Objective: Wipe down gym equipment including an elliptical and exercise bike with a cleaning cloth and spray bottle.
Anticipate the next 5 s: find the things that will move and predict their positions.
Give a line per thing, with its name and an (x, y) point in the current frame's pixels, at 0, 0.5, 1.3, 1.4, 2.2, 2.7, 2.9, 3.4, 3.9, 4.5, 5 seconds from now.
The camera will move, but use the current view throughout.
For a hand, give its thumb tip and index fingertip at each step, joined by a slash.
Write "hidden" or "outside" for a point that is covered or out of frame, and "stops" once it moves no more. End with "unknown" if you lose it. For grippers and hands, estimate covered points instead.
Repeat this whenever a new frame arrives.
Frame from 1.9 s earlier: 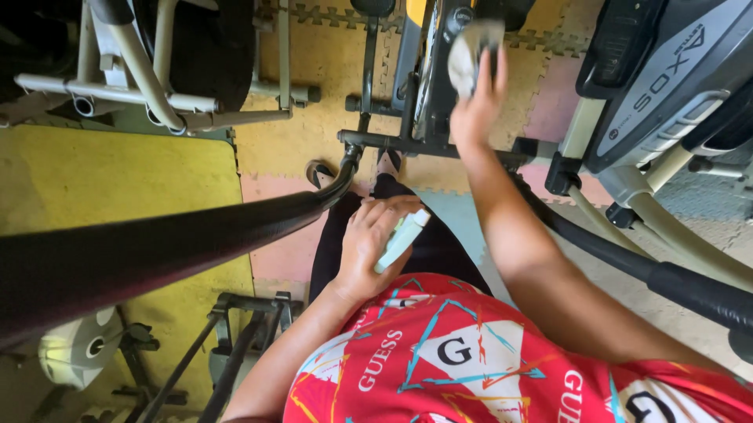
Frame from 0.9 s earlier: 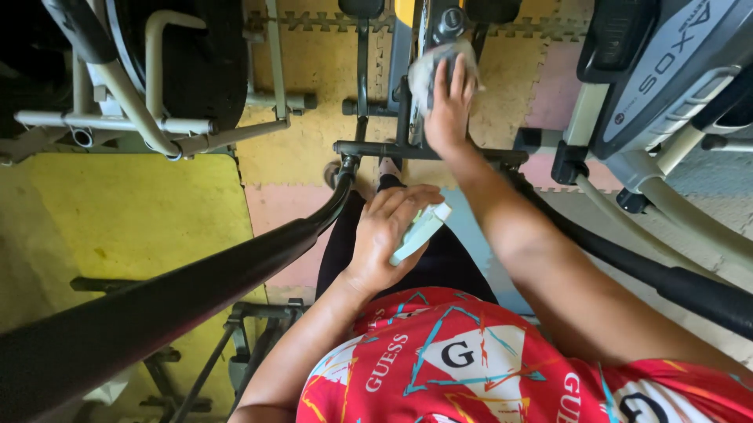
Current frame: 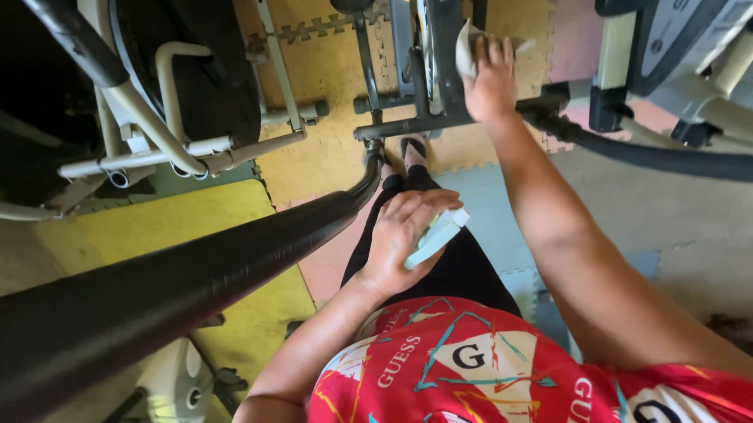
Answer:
mint green spray bottle: (435, 237) (428, 225) (454, 111) (457, 94) (452, 49) (444, 45) (442, 54) (448, 92) (456, 173) (447, 258) (432, 300)
navy, red and gray cleaning cloth: (475, 49) (481, 43) outside outside outside outside outside outside outside (485, 77) (443, 115)
left hand: (444, 238)/(455, 207) (432, 227)/(447, 194) (466, 110)/(472, 62) (469, 93)/(472, 44) (468, 52)/(464, 6) (460, 47)/(455, 3) (457, 55)/(453, 10) (462, 92)/(458, 49) (470, 172)/(472, 137) (456, 257)/(467, 226) (439, 295)/(452, 270)
right hand: (465, 73)/(483, 42) (473, 70)/(485, 48) outside outside outside outside unknown

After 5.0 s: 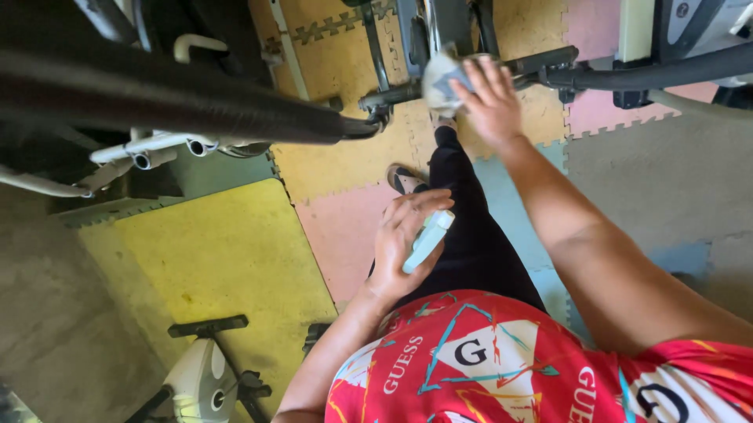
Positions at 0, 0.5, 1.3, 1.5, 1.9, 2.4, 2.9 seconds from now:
mint green spray bottle: (427, 240) (417, 254) (470, 309) (466, 310) (441, 300) (319, 255) (280, 242)
navy, red and gray cleaning cloth: (445, 82) (481, 83) (478, 244) (476, 263) (445, 241) (393, 138) (371, 125)
left hand: (435, 237)/(445, 204) (430, 253)/(431, 225) (476, 315)/(470, 291) (472, 320)/(466, 298) (447, 313)/(437, 287) (333, 270)/(317, 237) (290, 255)/(287, 219)
right hand: (461, 100)/(450, 77) (484, 97)/(483, 80) (525, 250)/(465, 216) (532, 261)/(467, 234) (485, 242)/(432, 218) (382, 179)/(390, 118) (348, 121)/(391, 93)

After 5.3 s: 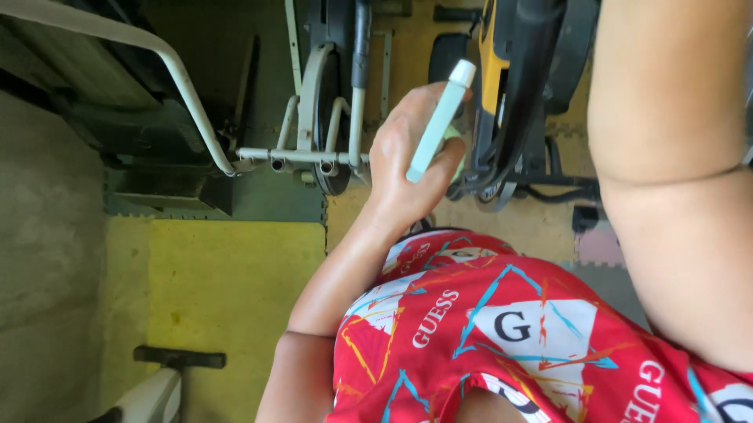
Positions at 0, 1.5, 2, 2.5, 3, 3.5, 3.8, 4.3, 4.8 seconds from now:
mint green spray bottle: (440, 129) (397, 107) (393, 126) (413, 141) (442, 155) (436, 171) (406, 164) (323, 113) (302, 101)
navy, red and gray cleaning cloth: hidden hidden hidden hidden outside (549, 122) (557, 164) (391, 48) (340, 30)
left hand: (450, 145)/(459, 96) (409, 119)/(427, 68) (402, 132)/(422, 87) (424, 160)/(444, 117) (453, 166)/(467, 124) (448, 184)/(456, 144) (418, 177)/(424, 139) (327, 125)/(325, 90) (299, 114)/(311, 88)

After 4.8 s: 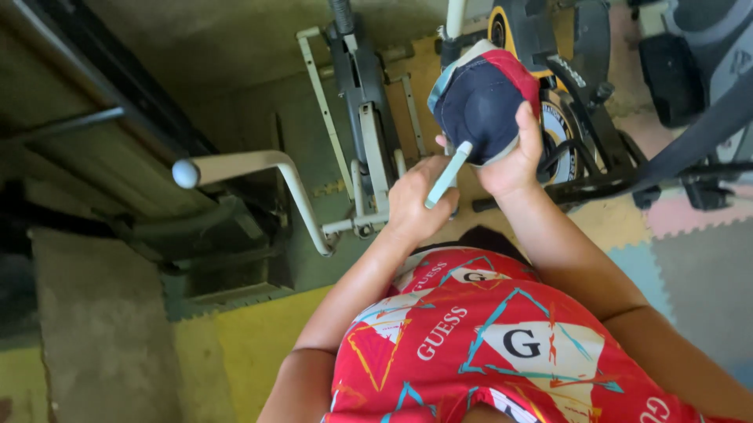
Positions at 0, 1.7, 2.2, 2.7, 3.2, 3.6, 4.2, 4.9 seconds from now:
mint green spray bottle: (447, 176) (420, 49) (427, 54) (432, 74) (418, 92) (427, 101) (430, 138) (427, 127)
navy, red and gray cleaning cloth: (484, 103) hidden (441, 18) (440, 76) (440, 121) (448, 46) (443, 94) (439, 84)
left hand: (450, 190)/(451, 162) outside (424, 13)/outside (434, 38)/(432, 10) (424, 68)/(421, 39) (433, 86)/(434, 60) (443, 132)/(443, 110) (439, 120)/(437, 97)

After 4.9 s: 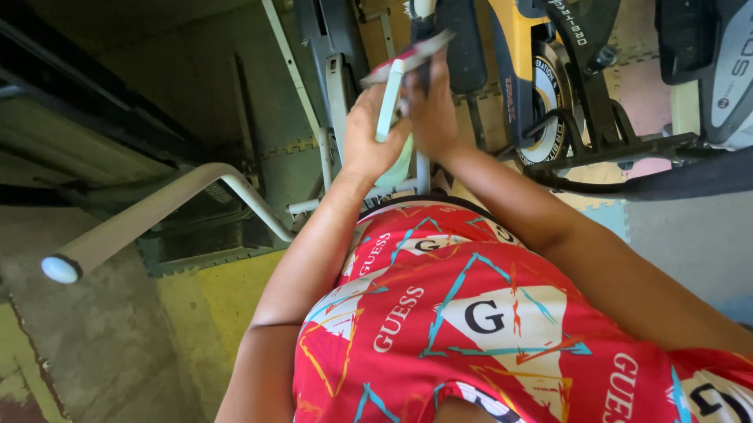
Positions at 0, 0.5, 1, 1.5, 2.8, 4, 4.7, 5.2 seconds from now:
mint green spray bottle: (392, 129) (385, 127) (391, 119) (404, 115) (376, 161) (379, 182) (395, 220) (394, 232)
navy, red and gray cleaning cloth: (412, 61) (405, 15) (413, 92) (446, 96) (417, 161) (421, 134) (420, 129) (419, 159)
left hand: (406, 122)/(404, 94) (395, 115)/(395, 85) (401, 110)/(397, 80) (413, 106)/(407, 78) (385, 152)/(383, 126) (386, 180)/(386, 153) (401, 216)/(398, 188) (401, 225)/(394, 202)
right hand: (403, 96)/(432, 60) (402, 53)/(400, 13) (428, 121)/(418, 88) (461, 98)/(441, 86) (424, 189)/(419, 159) (428, 133)/(444, 112) (416, 137)/(432, 115) (413, 177)/(438, 149)

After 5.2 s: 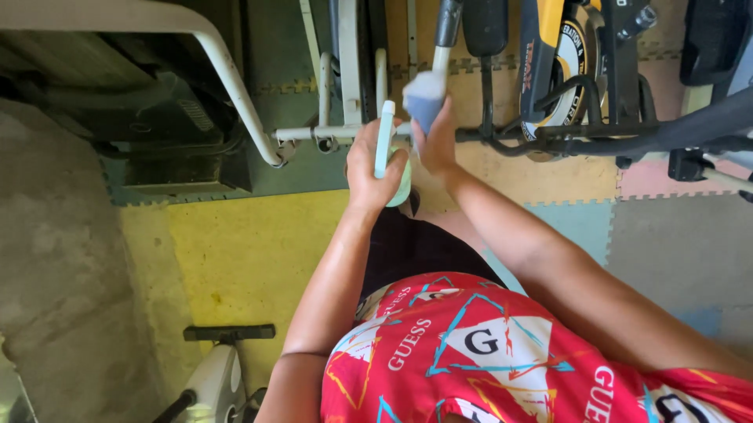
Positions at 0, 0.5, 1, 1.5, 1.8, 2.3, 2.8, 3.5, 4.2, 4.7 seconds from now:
mint green spray bottle: (391, 159) (361, 176) (260, 189) (196, 172) (194, 169) (197, 156) (235, 162) (220, 152) (174, 139) (138, 148)
navy, red and gray cleaning cloth: (425, 102) (436, 131) (178, 69) (137, 50) (113, 38) (178, 33) (139, 47) (218, 58) (198, 24) (275, 140)
left hand: (400, 152)/(396, 122) (367, 170)/(361, 140) (267, 182)/(258, 150) (205, 170)/(199, 133) (204, 167)/(199, 129) (203, 147)/(193, 110) (236, 145)/(221, 112) (220, 137)/(203, 107) (179, 127)/(162, 92) (145, 143)/(143, 107)
right hand: (415, 121)/(448, 93) (429, 139)/(443, 115) (202, 88)/(194, 11) unknown

